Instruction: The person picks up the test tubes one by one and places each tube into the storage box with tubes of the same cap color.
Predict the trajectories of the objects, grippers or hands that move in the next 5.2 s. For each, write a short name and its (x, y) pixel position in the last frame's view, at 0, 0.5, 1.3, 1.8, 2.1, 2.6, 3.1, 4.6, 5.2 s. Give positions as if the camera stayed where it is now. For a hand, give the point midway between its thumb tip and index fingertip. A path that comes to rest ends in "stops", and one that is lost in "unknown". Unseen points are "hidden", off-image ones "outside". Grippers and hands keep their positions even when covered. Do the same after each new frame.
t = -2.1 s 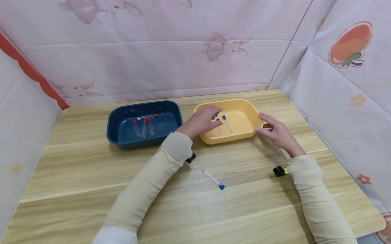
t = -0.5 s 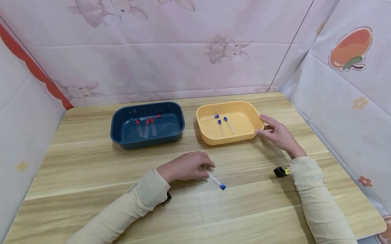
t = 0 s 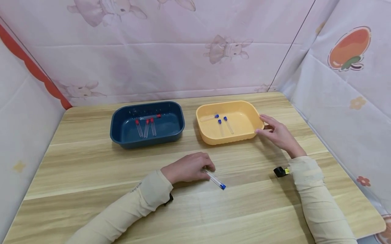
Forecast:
clear test tube with blue cap: (214, 179) (217, 177) (220, 172) (223, 172) (223, 173) (222, 173) (222, 175) (221, 175) (224, 167)
left hand: (210, 175) (208, 176) (216, 176) (227, 176) (224, 176) (223, 177) (222, 177) (221, 178) (224, 167)

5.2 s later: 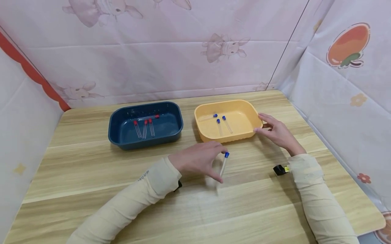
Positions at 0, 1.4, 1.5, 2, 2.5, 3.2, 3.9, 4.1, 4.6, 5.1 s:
clear test tube with blue cap: (224, 165) (211, 118) (211, 118) (213, 120) (215, 123) (215, 125) (216, 126) stops
left hand: (223, 165) (211, 119) (212, 119) (213, 121) (214, 124) (214, 131) (216, 130) stops

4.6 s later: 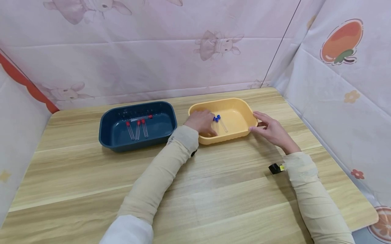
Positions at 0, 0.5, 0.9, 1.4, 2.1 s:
left hand: (212, 128) (212, 127) (210, 128) (212, 120) (203, 116)

